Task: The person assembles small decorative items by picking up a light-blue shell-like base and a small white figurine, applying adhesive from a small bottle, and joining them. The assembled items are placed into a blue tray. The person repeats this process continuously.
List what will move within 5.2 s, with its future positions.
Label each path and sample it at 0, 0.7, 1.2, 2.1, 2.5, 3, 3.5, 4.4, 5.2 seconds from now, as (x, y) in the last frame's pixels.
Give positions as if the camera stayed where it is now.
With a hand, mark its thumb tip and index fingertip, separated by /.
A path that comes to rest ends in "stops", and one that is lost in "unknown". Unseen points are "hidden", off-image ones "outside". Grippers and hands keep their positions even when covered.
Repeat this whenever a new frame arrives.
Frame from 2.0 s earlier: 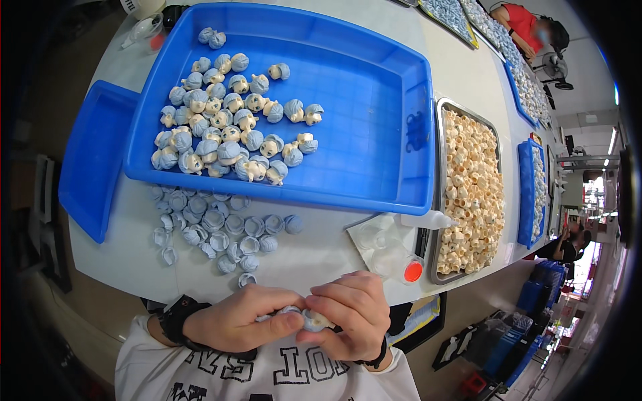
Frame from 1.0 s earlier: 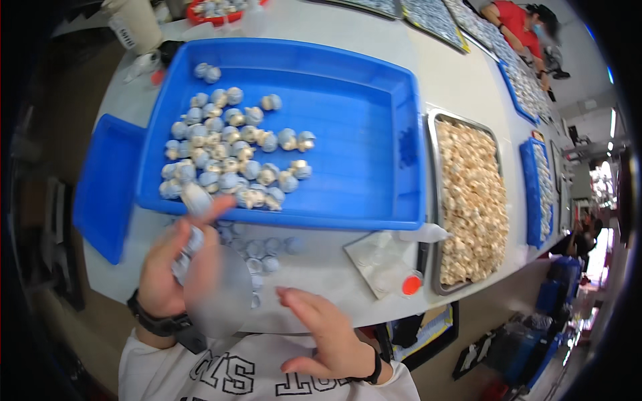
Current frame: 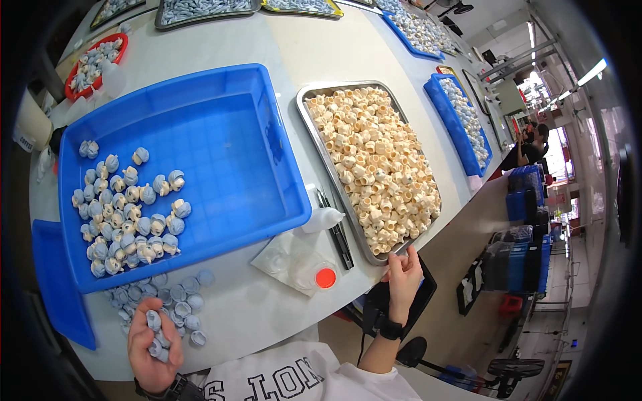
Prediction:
small handful of light-blue shells: (157, 337) (162, 332) (190, 341) (206, 344) (207, 347) (202, 345) (202, 345) (222, 364) (215, 352)
cream figurine head: hidden hidden hidden (364, 299) (339, 283) (334, 281) (343, 285) (261, 360) (246, 343)
light-blue hair shell: hidden (161, 318) (190, 325) (234, 338) (232, 342) (226, 340) (230, 342) (252, 362) (244, 349)
left hand: (141, 321)/(154, 299) (152, 324)/(165, 300) (175, 327)/(198, 316) (232, 352)/(232, 325) (230, 356)/(225, 329) (228, 356)/(219, 328) (233, 358)/(221, 327) (261, 377)/(251, 349) (234, 352)/(245, 353)
right hand: (390, 255)/(407, 243) (412, 256)/(421, 239) (356, 139)/(354, 128) (368, 308)/(366, 291) (348, 293)/(342, 272) (345, 290)/(335, 272) (346, 294)/(348, 279) (273, 367)/(251, 352) (233, 366)/(234, 328)

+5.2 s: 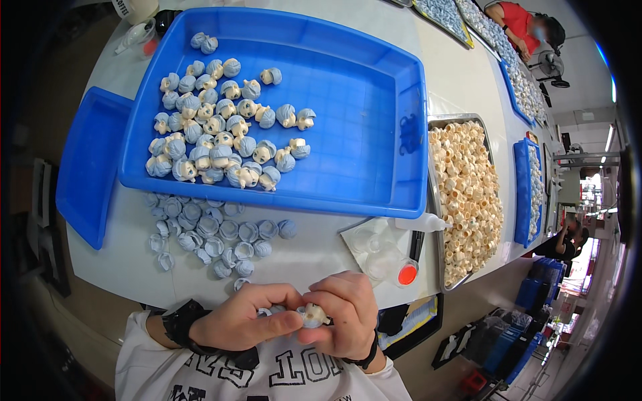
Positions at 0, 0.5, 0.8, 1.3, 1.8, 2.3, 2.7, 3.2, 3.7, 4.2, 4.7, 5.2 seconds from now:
small handful of light-blue shells: (269, 312) (266, 321) (260, 318) (250, 314) (239, 309) (243, 302) (246, 297) (245, 303) (243, 303) (243, 302) (251, 308) (256, 316)
cream figurine head: (316, 314) (314, 326) (278, 300) hidden hidden hidden hidden hidden hidden hidden hidden hidden
light-blue hair shell: (308, 319) (305, 330) (269, 303) hidden hidden hidden hidden hidden hidden hidden hidden hidden
cream figurine head: hidden hidden hidden hidden hidden (484, 298) (423, 310) (418, 296) (410, 281) (409, 283) (417, 300) (312, 334)
light-blue hair shell: hidden hidden hidden hidden hidden (269, 305) (267, 294) (275, 306) (276, 311) (276, 310) (283, 317) (296, 325)
left hand: (300, 319)/(298, 322) (302, 331)/(302, 328) (259, 307)/(278, 298) (208, 263)/(219, 300) (239, 285)/(260, 285) (259, 312)/(275, 277) (263, 307)/(274, 280) (271, 318)/(281, 288) (270, 325)/(273, 294) (271, 326)/(274, 294) (280, 334)/(284, 299) (295, 345)/(300, 310)
right hand: (287, 333)/(309, 294) (286, 344)/(305, 305) (286, 361)/(313, 290) (514, 194)/(516, 182) (471, 162)/(474, 157) (468, 308)/(483, 293) (413, 318)/(426, 302) (409, 304)/(428, 286) (406, 292)/(420, 275) (403, 294)/(417, 280) (405, 307)/(428, 293) (317, 339)/(320, 322)

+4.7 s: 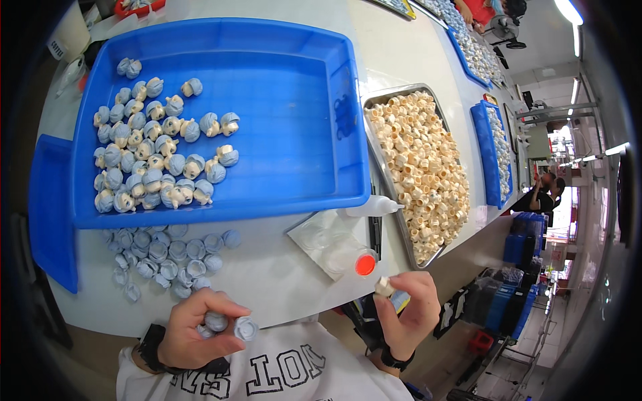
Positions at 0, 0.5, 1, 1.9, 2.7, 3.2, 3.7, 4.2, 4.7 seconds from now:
small handful of light-blue shells: (213, 324) (218, 331) (223, 328) (228, 332) (198, 303) (198, 325) (193, 314) (188, 304) (209, 305)
cream figurine head: (384, 288) (273, 342) (266, 338) (271, 338) hidden hidden hidden hidden hidden
light-blue hair shell: (245, 329) (258, 335) (253, 334) (262, 339) hidden hidden hidden hidden hidden
cream figurine head: hidden hidden hidden hidden hidden hidden hidden (488, 242) (310, 341)
light-blue hair shell: hidden hidden hidden hidden hidden hidden (204, 308) (187, 282) (226, 313)
left hand: (247, 346)/(242, 311) (263, 355)/(258, 319) (254, 344)/(253, 317) (251, 344)/(259, 334) (199, 314)/(204, 280) (187, 310)/(222, 309) (201, 317)/(218, 294) (168, 281)/(202, 268) (225, 327)/(237, 297)
right hand: (374, 296)/(394, 280) (282, 346)/(274, 331) (273, 354)/(263, 314) (244, 357)/(250, 313) (484, 203)/(487, 193) (434, 157)/(432, 140) (419, 135)/(415, 128) (478, 248)/(489, 230) (315, 354)/(302, 333)

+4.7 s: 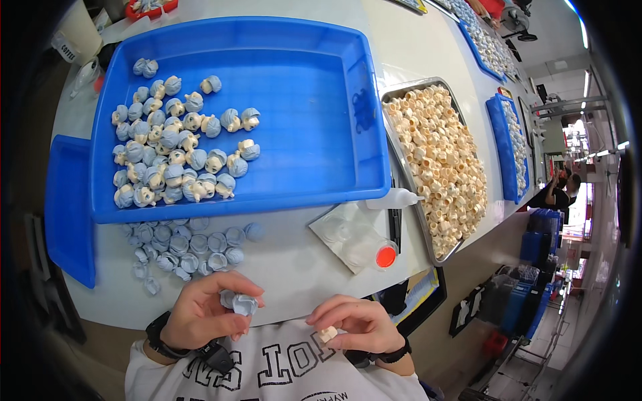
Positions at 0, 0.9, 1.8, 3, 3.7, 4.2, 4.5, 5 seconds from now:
small handful of light-blue shells: (228, 298) (225, 288) (229, 295) (243, 309) (193, 297) (105, 289) hidden hidden
cream figurine head: (327, 334) (391, 264) (397, 272) (284, 313) (180, 211) hidden hidden hidden
light-blue hair shell: (245, 305) (247, 298) (252, 307) (275, 315) (190, 227) hidden hidden hidden
small empty blue tray: (70, 209) (70, 209) (70, 209) (70, 209) (70, 209) (58, 216) (48, 208) (48, 208)
left hand: (243, 319)/(256, 290) (235, 307)/(246, 277) (242, 320)/(249, 291) (267, 317)/(267, 281) (167, 244)/(235, 245) (148, 308)/(109, 262) (162, 289)/(125, 236) (170, 293)/(137, 230)
right hand: (331, 347)/(319, 326) (381, 273)/(398, 255) (383, 280)/(403, 269) (261, 325)/(275, 291) (261, 342)/(267, 269) (263, 295)/(264, 246) (248, 281)/(240, 237) (269, 305)/(254, 267)

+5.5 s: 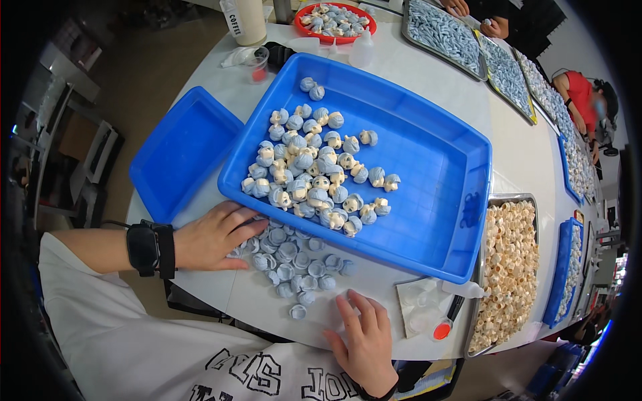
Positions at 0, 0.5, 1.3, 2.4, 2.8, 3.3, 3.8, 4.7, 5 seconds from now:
large handful of light-blue shells: hidden (246, 238) (261, 257) (260, 257) (264, 277) (279, 275) (242, 309) (296, 314) (326, 312)
pile of light-blue shells: (293, 261) (293, 261) (293, 261) (299, 270) (300, 288) (309, 288) (299, 284) (308, 271) (308, 271)
left hand: (243, 266)/(263, 226) (245, 257)/(262, 229) (269, 275)/(272, 240) (270, 276)/(283, 231) (274, 294)/(291, 246) (286, 292)/(307, 248) (255, 333)/(260, 301) (302, 302)/(324, 307) (324, 302)/(347, 300)
right hand: (328, 333)/(339, 298) (328, 332)/(339, 298) (332, 330)/(342, 299) (303, 299)/(324, 264) (314, 319)/(328, 284) (319, 318)/(336, 284) (318, 296)/(334, 257) (307, 338)/(327, 311) (333, 329)/(356, 304)

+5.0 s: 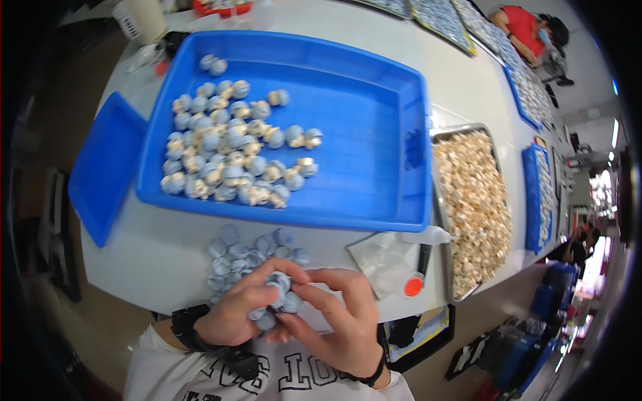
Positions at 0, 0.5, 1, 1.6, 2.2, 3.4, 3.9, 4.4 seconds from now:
cream figurine head: hidden hidden hidden hidden hidden (520, 300) (414, 322) (423, 314)
large handful of light-blue shells: (276, 298) (275, 306) (261, 318) (261, 312) (276, 314) (262, 294) (264, 289) (267, 290)
left hand: (267, 289)/(297, 278) (272, 312)/(277, 295) (265, 340)/(264, 301) (252, 314)/(274, 303) (275, 320)/(297, 305) (256, 296)/(278, 277) (253, 287)/(275, 268) (257, 284)/(281, 273)
right hand: (291, 313)/(304, 282) (274, 315)/(300, 299) (275, 323)/(287, 305) (487, 163)/(491, 155) (487, 165)/(489, 159) (527, 299)/(525, 289) (411, 329)/(418, 312) (438, 312)/(410, 305)

